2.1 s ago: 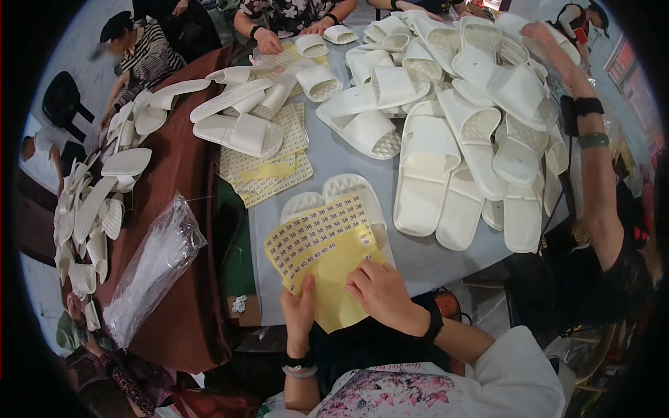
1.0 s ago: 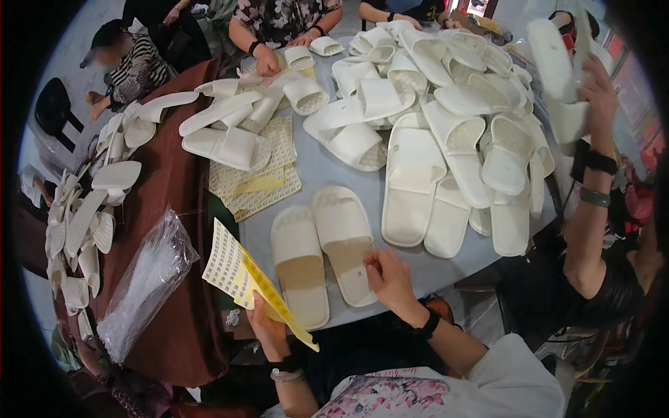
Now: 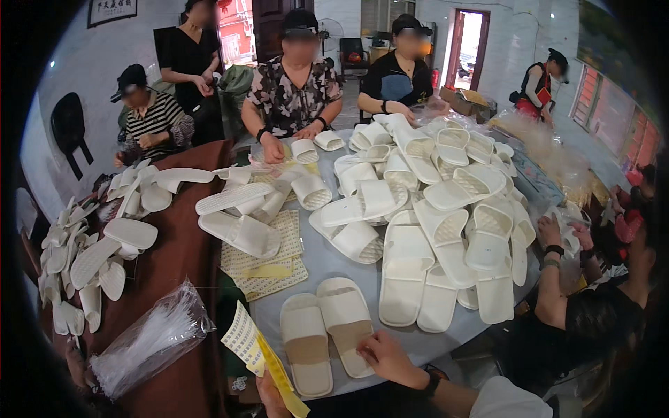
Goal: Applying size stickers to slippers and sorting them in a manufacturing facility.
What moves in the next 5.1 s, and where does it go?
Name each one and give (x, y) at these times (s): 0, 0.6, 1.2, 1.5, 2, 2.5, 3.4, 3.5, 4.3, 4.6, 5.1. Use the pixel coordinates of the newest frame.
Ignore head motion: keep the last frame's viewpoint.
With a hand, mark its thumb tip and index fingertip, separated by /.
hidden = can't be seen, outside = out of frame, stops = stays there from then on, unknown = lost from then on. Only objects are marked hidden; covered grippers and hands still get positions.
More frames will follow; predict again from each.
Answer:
yellow size sticker sheets: (261, 357) (260, 354) (258, 359) (262, 357) (321, 377) (304, 354) (305, 345) (303, 344) (307, 344) (300, 344) (296, 349)
white slipper: (306, 344) (306, 342) (428, 201) (455, 172) (450, 177) stops
white slipper: (348, 325) (345, 319) (480, 183) (487, 163) (485, 172) stops
left hand: (261, 370)/(272, 364) (264, 365)/(267, 356) (260, 374)/(268, 365) (269, 371)/(274, 362) (300, 377)/(303, 367) (292, 365)/(296, 356) (291, 363)/(293, 354) (292, 363)/(293, 354) (295, 373)/(299, 364) (291, 373)/(296, 364) (285, 375)/(295, 369)
right hand: (362, 354)/(362, 348) (314, 351)/(318, 335) (431, 208)/(445, 200) (455, 176)/(460, 160) (418, 251)/(411, 233) (363, 377)/(355, 357) stops

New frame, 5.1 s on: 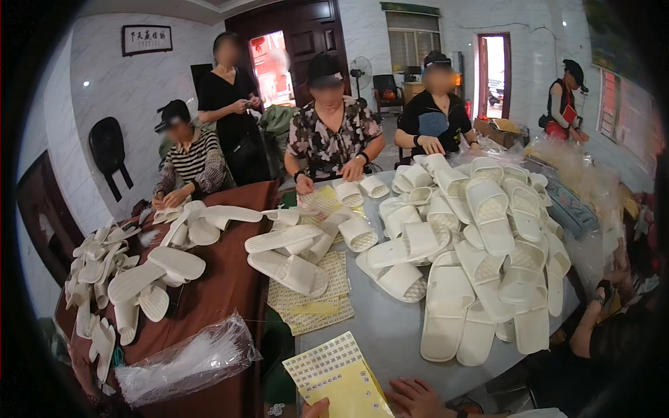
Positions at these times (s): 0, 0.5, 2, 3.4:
yellow size sticker sheets: (337, 380) (334, 390) (347, 410) (347, 398)
white slipper: (177, 262) (177, 262) (177, 262) (196, 177)
left hand: (323, 404)/(333, 399) (325, 405)/(331, 400) (333, 408)/(341, 403) (339, 404)/(343, 392)
right hand: (395, 406)/(392, 392) (395, 406)/(388, 393) (262, 255)/(270, 216) (245, 188)/(252, 172)

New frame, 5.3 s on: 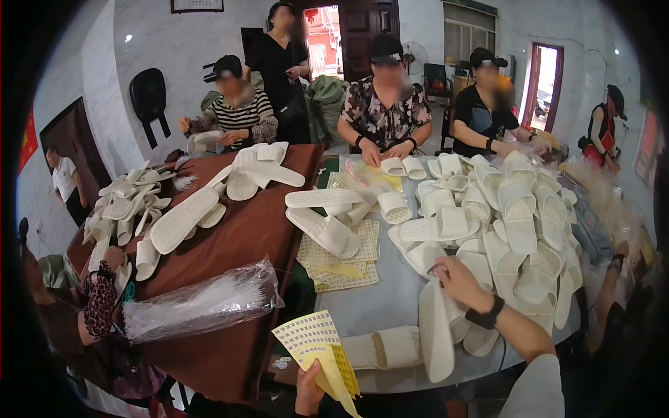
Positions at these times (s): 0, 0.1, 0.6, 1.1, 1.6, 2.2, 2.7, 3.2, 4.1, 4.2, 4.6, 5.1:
yellow size sticker sheets: (322, 355) (324, 354) (365, 351) (345, 350) (332, 349) (364, 346) (364, 343) (376, 341) (371, 345) (372, 345) (371, 348) (379, 353)
white slipper: (436, 329) (440, 332) (455, 309) (438, 348) (401, 337) (409, 311) stops
white slipper: (378, 349) (385, 349) (412, 323) (394, 329) (336, 300) stops
left hand: (318, 363)/(320, 352) (316, 361)/(318, 351) (344, 358)/(347, 356) (329, 358)/(335, 350) (317, 358)/(319, 347) (345, 354)/(346, 350) (345, 349)/(347, 347) (354, 347)/(354, 347) (352, 355)/(352, 355) (352, 354)/(352, 354) (352, 356)/(353, 356) (356, 360)/(356, 360)
right hand: (437, 277)/(434, 266) (436, 300)/(436, 278) (444, 348)/(458, 315) (441, 361)/(455, 333) (415, 364)/(417, 358) (409, 366)/(412, 358) (418, 351)/(420, 349) (444, 347)/(446, 347) (414, 381)/(409, 374) (414, 383)/(409, 376) (422, 369)/(423, 362) (425, 348)/(426, 341)

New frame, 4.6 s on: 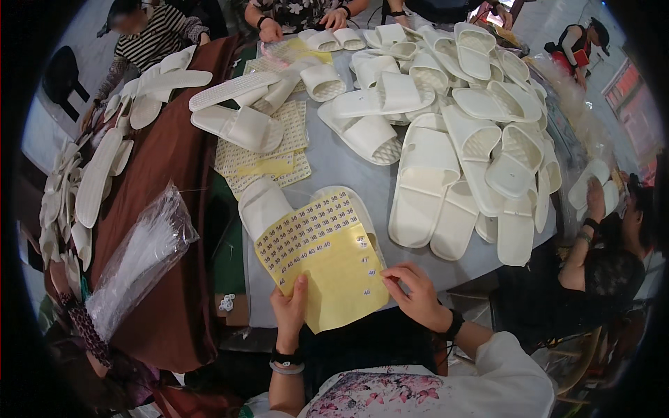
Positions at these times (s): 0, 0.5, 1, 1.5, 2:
yellow size sticker sheets: (322, 261) (332, 266) (334, 268) (328, 267) (254, 307)
left hand: (301, 277)/(304, 275) (307, 281)/(309, 279) (308, 282)/(310, 281) (304, 283)/(303, 278) (244, 308)/(260, 274)
right hand: (386, 284)/(386, 275) (386, 257)/(386, 250) (377, 254)/(380, 248) (381, 247)/(385, 243) (373, 285)/(375, 280)

